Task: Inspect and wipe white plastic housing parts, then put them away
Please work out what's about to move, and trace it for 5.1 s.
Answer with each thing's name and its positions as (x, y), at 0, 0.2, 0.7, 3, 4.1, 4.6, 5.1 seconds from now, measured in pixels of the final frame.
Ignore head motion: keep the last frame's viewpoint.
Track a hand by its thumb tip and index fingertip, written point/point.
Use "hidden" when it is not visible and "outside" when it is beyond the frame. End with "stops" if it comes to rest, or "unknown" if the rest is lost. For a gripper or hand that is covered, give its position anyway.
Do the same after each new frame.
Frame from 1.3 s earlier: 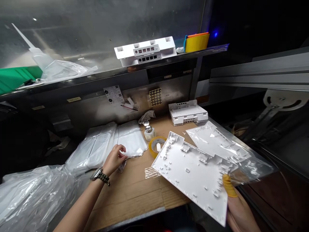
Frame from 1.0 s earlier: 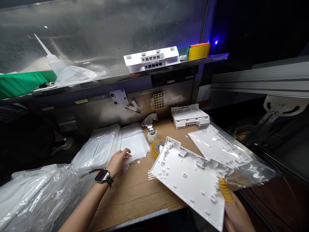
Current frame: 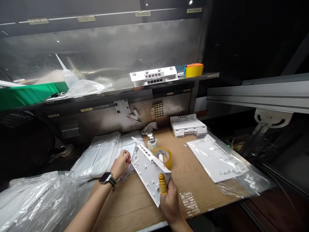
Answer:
white plastic housing: (150, 171) (148, 169) (152, 172) (214, 158) stops
white plastic housing: hidden hidden hidden outside (129, 212) outside (129, 229)
clear plastic bag: (129, 151) (129, 154) (125, 161) hidden (231, 180) stops
left hand: (133, 159)/(131, 160) (125, 157)/(127, 158) (129, 161)/(139, 146) unknown
right hand: (160, 177)/(156, 169) (156, 176)/(152, 166) (163, 197)/(162, 177) outside (187, 201)/(175, 189) (175, 215)/(166, 206) (177, 209)/(170, 199)

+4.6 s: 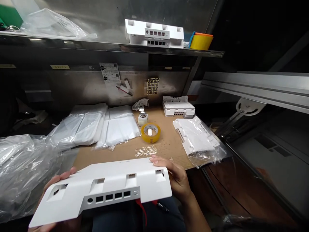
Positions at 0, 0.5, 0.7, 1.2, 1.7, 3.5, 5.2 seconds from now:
white plastic housing: (104, 189) (120, 182) (122, 179) (126, 180) (112, 185) (99, 185) (105, 169)
small white sponge: (150, 132) (150, 132) (150, 132) (150, 132) (150, 132) (157, 147) hidden
right hand: (162, 171)/(155, 165) (163, 168)/(158, 160) (163, 168)/(158, 160) (163, 170)/(159, 161) (152, 151)/(143, 146) (158, 152)/(160, 145) unknown

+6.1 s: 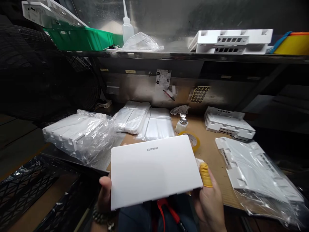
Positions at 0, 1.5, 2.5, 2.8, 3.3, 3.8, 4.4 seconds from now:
white plastic housing: (154, 171) (167, 171) (152, 159) (154, 159) (140, 163) (140, 172) (149, 179)
small white sponge: (199, 163) (213, 173) (166, 187) (151, 191) (183, 169) (191, 154) (190, 147)
left hand: (108, 168)/(129, 156) (105, 170)/(129, 158) (142, 154)/(138, 141) (137, 153)/(140, 142) (112, 156)/(123, 144) (111, 167)/(118, 156) (126, 177)/(120, 156)
right hand: (199, 167)/(196, 160) (213, 169)/(205, 171) (148, 199)/(142, 194) (158, 195)/(153, 192) (194, 174)/(187, 170) (200, 159)/(196, 154) (200, 152)/(195, 147)

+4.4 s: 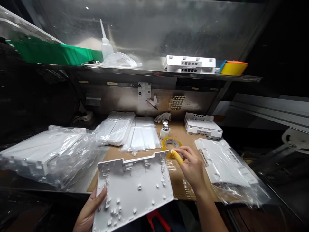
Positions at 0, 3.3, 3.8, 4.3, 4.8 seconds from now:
white plastic housing: (134, 190) outside (107, 230) (158, 199) (203, 171)
small white sponge: (172, 151) (171, 144) stops
red air blow gun: (155, 219) hidden (139, 224) hidden hidden
left hand: (109, 193)/(102, 171) outside unknown

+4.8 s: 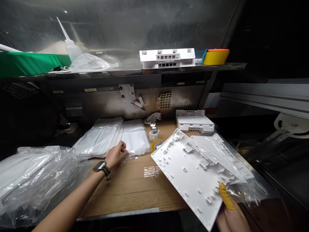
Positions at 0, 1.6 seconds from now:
white plastic housing: (194, 175) (151, 165)
right hand: (214, 186)/(209, 180) (162, 179)/(162, 175)

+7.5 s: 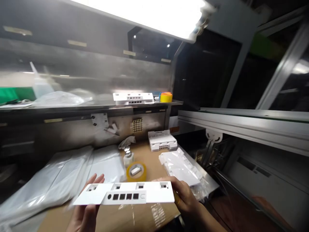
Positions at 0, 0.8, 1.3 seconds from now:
white plastic housing: (125, 193) outside outside
right hand: (169, 192)/(159, 179) (139, 217)/(132, 206) (142, 215)/(136, 205)

